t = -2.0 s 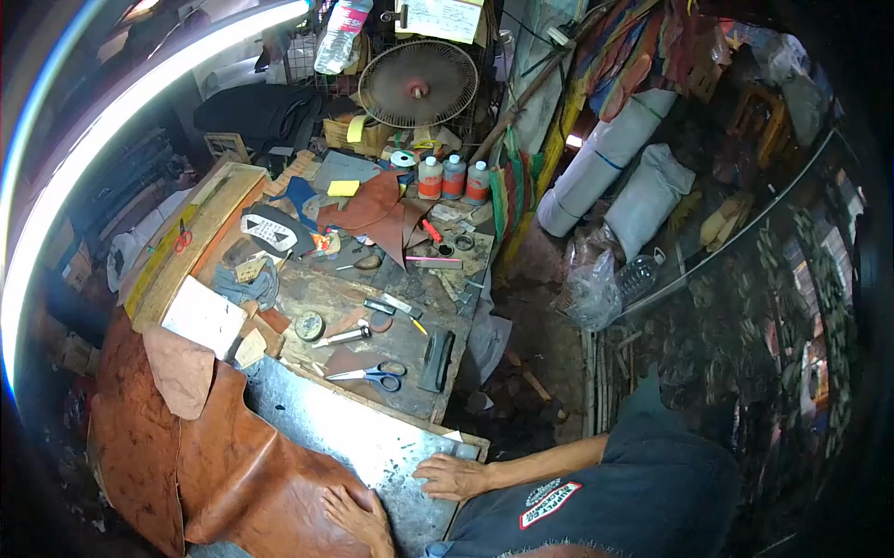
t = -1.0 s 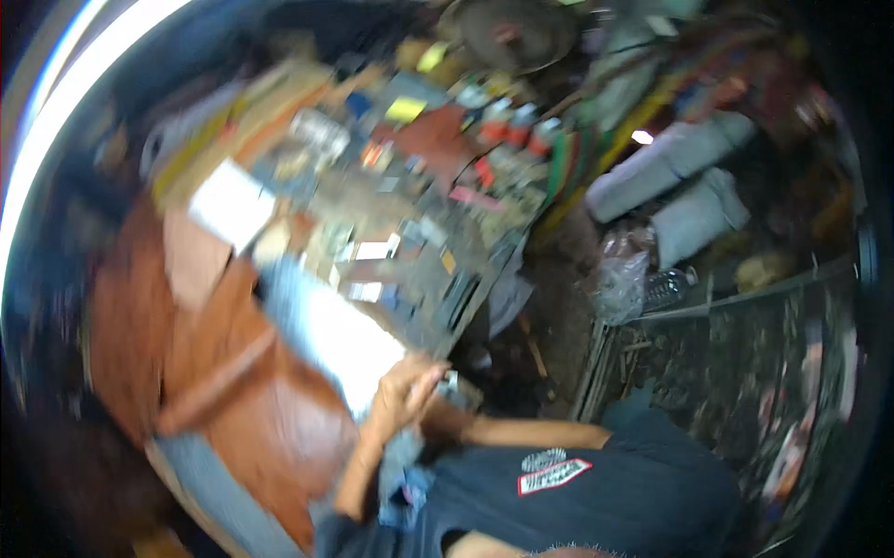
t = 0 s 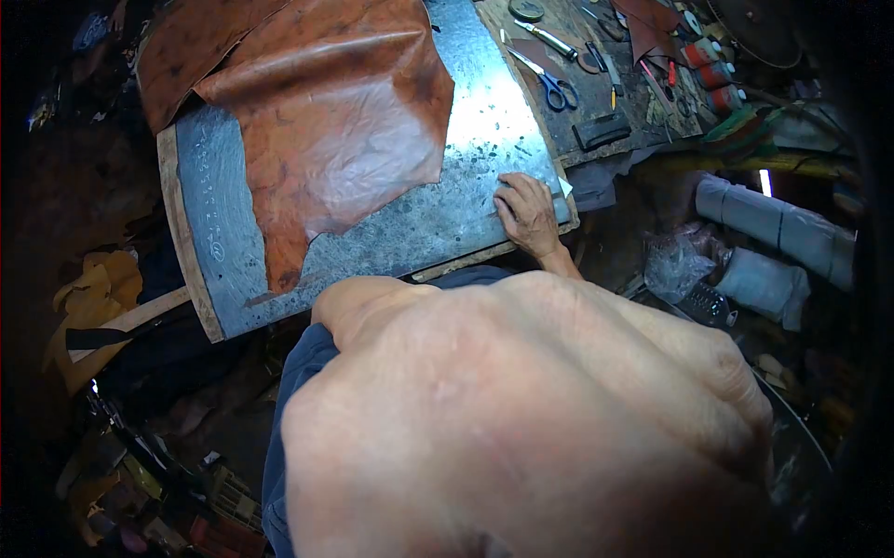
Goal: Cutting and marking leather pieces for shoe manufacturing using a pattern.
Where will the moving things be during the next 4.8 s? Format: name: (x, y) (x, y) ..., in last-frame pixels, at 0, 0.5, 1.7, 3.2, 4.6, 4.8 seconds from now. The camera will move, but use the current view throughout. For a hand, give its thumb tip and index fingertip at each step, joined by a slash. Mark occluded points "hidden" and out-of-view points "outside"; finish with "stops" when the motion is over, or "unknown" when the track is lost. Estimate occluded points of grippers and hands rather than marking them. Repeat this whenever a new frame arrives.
reddish-brown leather sleeve with rolled rim: hidden hidden (194, 183) (358, 194) (295, 138) (369, 144)
left hand: outside/(660, 551) outside (258, 172)/(242, 170) (350, 187)/(345, 200) (297, 181)/(298, 160) (368, 187)/(362, 156)
right hand: (501, 202)/(502, 194) (504, 199)/(504, 191) (509, 196)/(507, 188) (504, 201)/(504, 193) (497, 200)/(501, 184) (487, 161)/(487, 129)

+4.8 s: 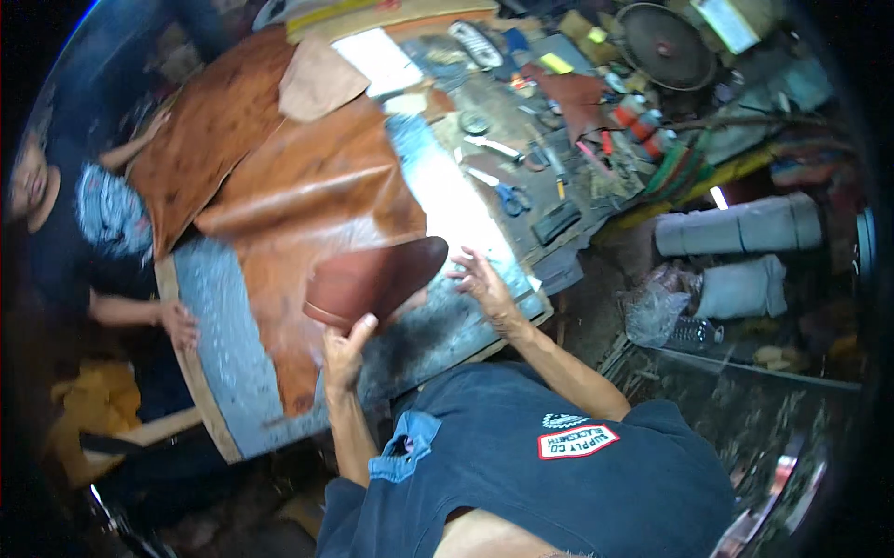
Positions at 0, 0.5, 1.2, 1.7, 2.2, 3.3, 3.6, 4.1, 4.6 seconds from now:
reddish-brown leather sleeve with rolled rim: (370, 282) (398, 293) (386, 298) (341, 338) (347, 325) stops
left hand: (372, 317)/(360, 290) (393, 326)/(388, 307) (381, 302)/(370, 301) (367, 290)/(338, 275) (405, 326)/(367, 311) (436, 381)/(403, 366) (431, 386)/(408, 371) (358, 513)/(359, 506) (316, 482)/(312, 464)
right hand: (467, 280)/(460, 249) (461, 277)/(445, 269) (456, 291)/(469, 298) (420, 362)/(426, 372) (420, 338)/(420, 347) (416, 349)/(413, 354) (418, 345)/(415, 350) (427, 331)/(425, 335) (422, 354)/(413, 336)

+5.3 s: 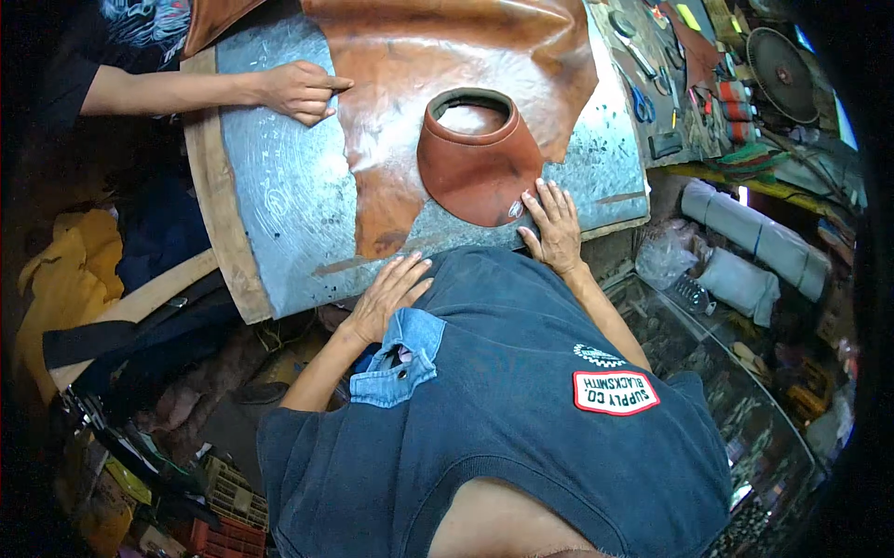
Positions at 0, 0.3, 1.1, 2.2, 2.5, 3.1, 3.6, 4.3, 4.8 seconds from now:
reddish-brown leather sleeve with rolled rim: (479, 156) (479, 156) (479, 156) (461, 142) (457, 133) stops
left hand: (418, 309)/(429, 278) (413, 307)/(423, 279) (422, 297)/(427, 262) (424, 306)/(430, 260) (422, 301)/(430, 261) (420, 293)/(429, 262) (417, 273)/(422, 259) (411, 295)/(419, 276) (412, 296)/(419, 274)
right hand: (522, 227)/(527, 194) (523, 225)/(527, 194) (522, 217)/(527, 184) (525, 158)/(522, 147) (555, 163)/(567, 141) (545, 167)/(557, 142) stops

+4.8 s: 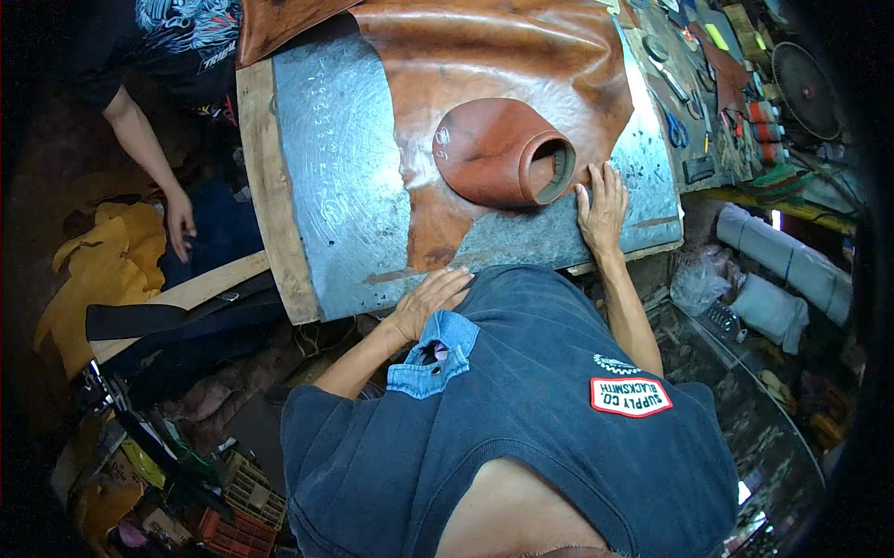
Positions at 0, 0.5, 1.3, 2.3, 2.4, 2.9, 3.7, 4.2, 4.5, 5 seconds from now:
left hand: (456, 309)/(464, 289) (458, 311)/(466, 288) (454, 312)/(465, 292) (455, 311)/(464, 291) (456, 312)/(465, 291) (458, 310)/(470, 287) (302, 194)/(276, 198) (264, 188)/(257, 201) (258, 187)/(261, 203) (256, 185)/(262, 203)

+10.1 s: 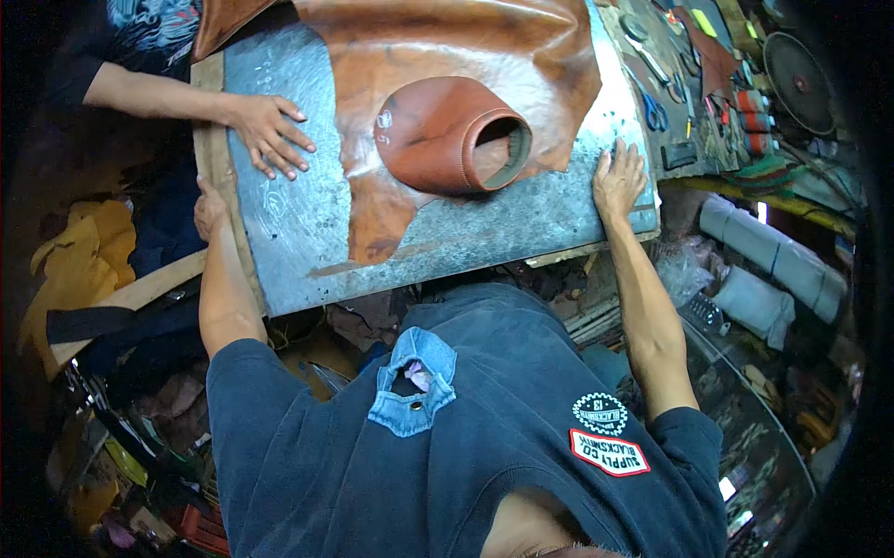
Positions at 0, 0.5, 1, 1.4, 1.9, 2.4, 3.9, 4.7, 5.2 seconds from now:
right hand: (604, 154)/(621, 139) (603, 153)/(620, 138) (604, 154)/(621, 138) (605, 155)/(622, 138) (605, 154)/(622, 138) (606, 151)/(622, 136) (587, 169)/(606, 154) (581, 169)/(600, 153) (579, 161)/(592, 149)

